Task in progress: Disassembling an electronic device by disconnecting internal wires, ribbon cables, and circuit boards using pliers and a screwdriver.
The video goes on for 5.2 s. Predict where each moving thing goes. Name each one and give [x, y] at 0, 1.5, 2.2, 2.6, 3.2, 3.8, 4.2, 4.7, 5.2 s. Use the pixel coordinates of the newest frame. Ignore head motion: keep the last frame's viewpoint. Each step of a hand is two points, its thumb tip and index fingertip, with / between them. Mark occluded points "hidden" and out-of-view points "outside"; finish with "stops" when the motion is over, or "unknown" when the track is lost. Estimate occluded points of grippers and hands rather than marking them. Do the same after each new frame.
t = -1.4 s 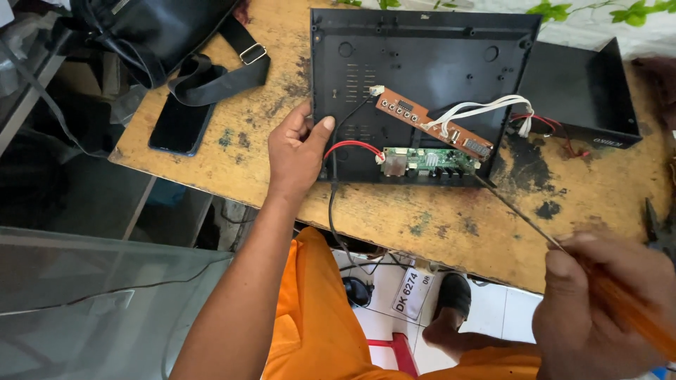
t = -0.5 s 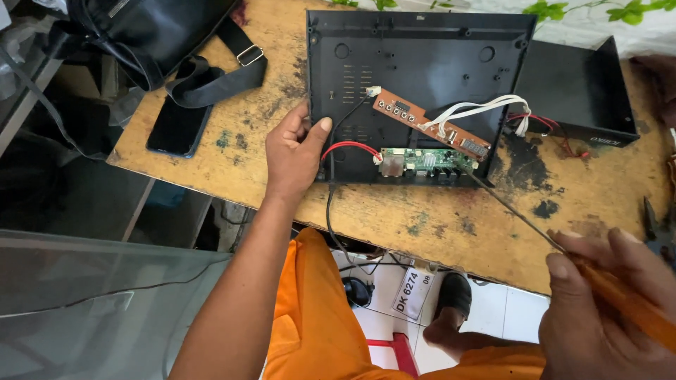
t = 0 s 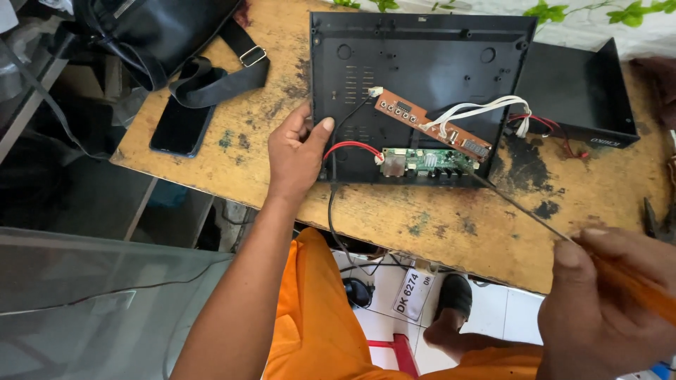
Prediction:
orange-handled screwdriver: [583, 253] [567, 261] [495, 260] [476, 258] [465, 249] [438, 239] [435, 232] [436, 226] [438, 223]
right hand: [563, 236]/[595, 235] [547, 239]/[555, 235] [481, 249]/[490, 240] [457, 242]/[465, 235] [446, 234]/[453, 229] [406, 221]/[420, 218] [408, 214]/[417, 207] [400, 197]/[407, 197] [407, 193]/[410, 188]

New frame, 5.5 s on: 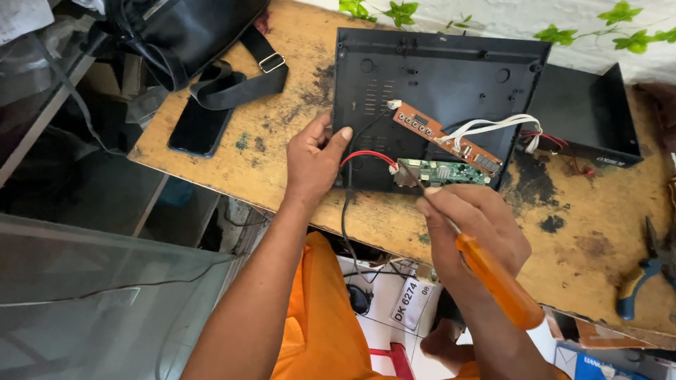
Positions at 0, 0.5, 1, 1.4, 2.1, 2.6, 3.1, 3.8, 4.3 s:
orange-handled screwdriver: hidden [585, 242] [577, 228] [602, 233] [598, 231] hidden outside [586, 233] [566, 217]
black plastic device casing with vents: [433, 111] [429, 114] [425, 115] [425, 115] [424, 116] [417, 114] [424, 116] [415, 118] [424, 118]
left hand: [346, 129]/[346, 110] [347, 131]/[344, 112] [345, 134]/[342, 115] [347, 132]/[344, 115] [343, 135]/[341, 119] [337, 135]/[335, 120] [349, 134]/[343, 117] [337, 133]/[335, 121] [342, 134]/[341, 121]
right hand: [420, 200]/[429, 198] [431, 198]/[432, 192] [422, 192]/[420, 184] [431, 193]/[431, 181] [433, 192]/[426, 183] [531, 228]/[512, 210] [577, 248]/[572, 233] [510, 231]/[514, 213] [505, 217]/[506, 203]

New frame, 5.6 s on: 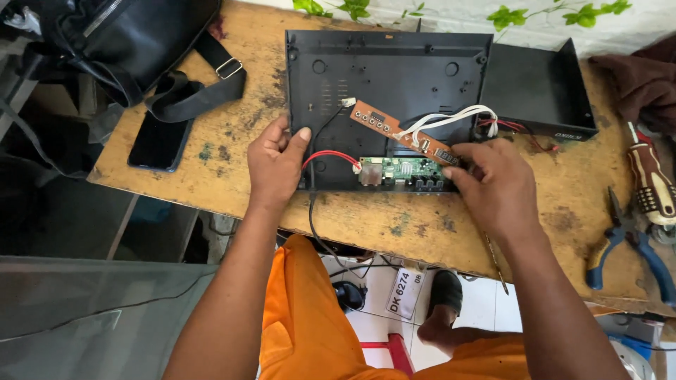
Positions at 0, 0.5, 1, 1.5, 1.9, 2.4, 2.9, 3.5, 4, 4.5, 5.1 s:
brown circuit board with white ribbon cable: [405, 134] [414, 138] [437, 172] [464, 211] [485, 217] [506, 215] [502, 219] stops
right hand: [447, 173]/[457, 149] [457, 168]/[467, 152] [486, 196]/[489, 181] [516, 223]/[513, 205] [542, 224]/[535, 211] [560, 224]/[558, 205] [504, 205]/[506, 190] [450, 178]/[450, 160] [443, 176]/[443, 168] [445, 176]/[447, 168] [430, 155]/[433, 151]

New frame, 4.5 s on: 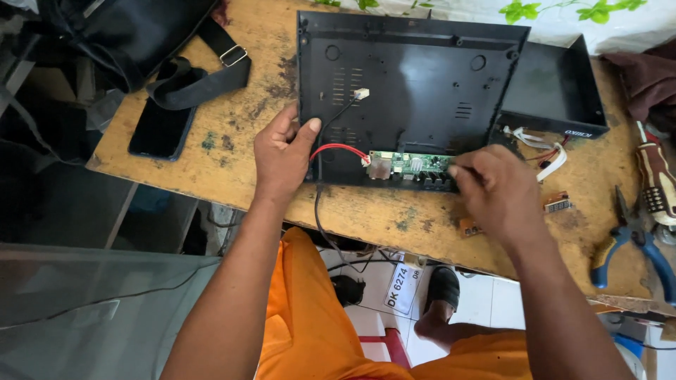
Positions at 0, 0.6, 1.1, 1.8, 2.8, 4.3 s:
green circuit board: [413, 168] [412, 165] [411, 165] [403, 166] [399, 165] [393, 164]
right hand: [453, 170]/[455, 161] [437, 148]/[441, 144] [437, 147]/[436, 139] [391, 177]/[389, 163] [383, 170]/[384, 158] [378, 170]/[370, 156]

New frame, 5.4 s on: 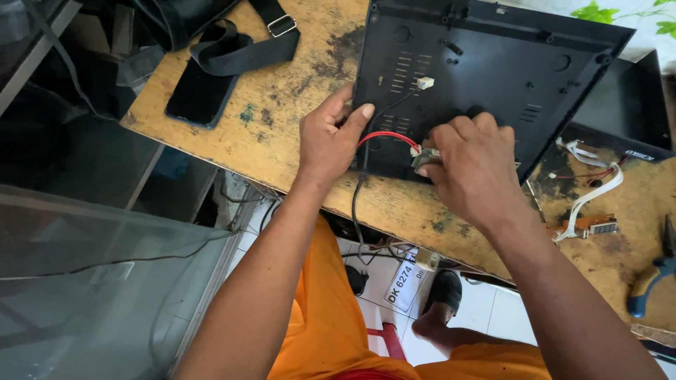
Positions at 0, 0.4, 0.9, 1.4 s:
green circuit board: [439, 159] [441, 157] [466, 164] [465, 163]
right hand: [418, 167]/[435, 145] [419, 166]/[438, 144] [484, 175]/[489, 146] [482, 164]/[493, 157]

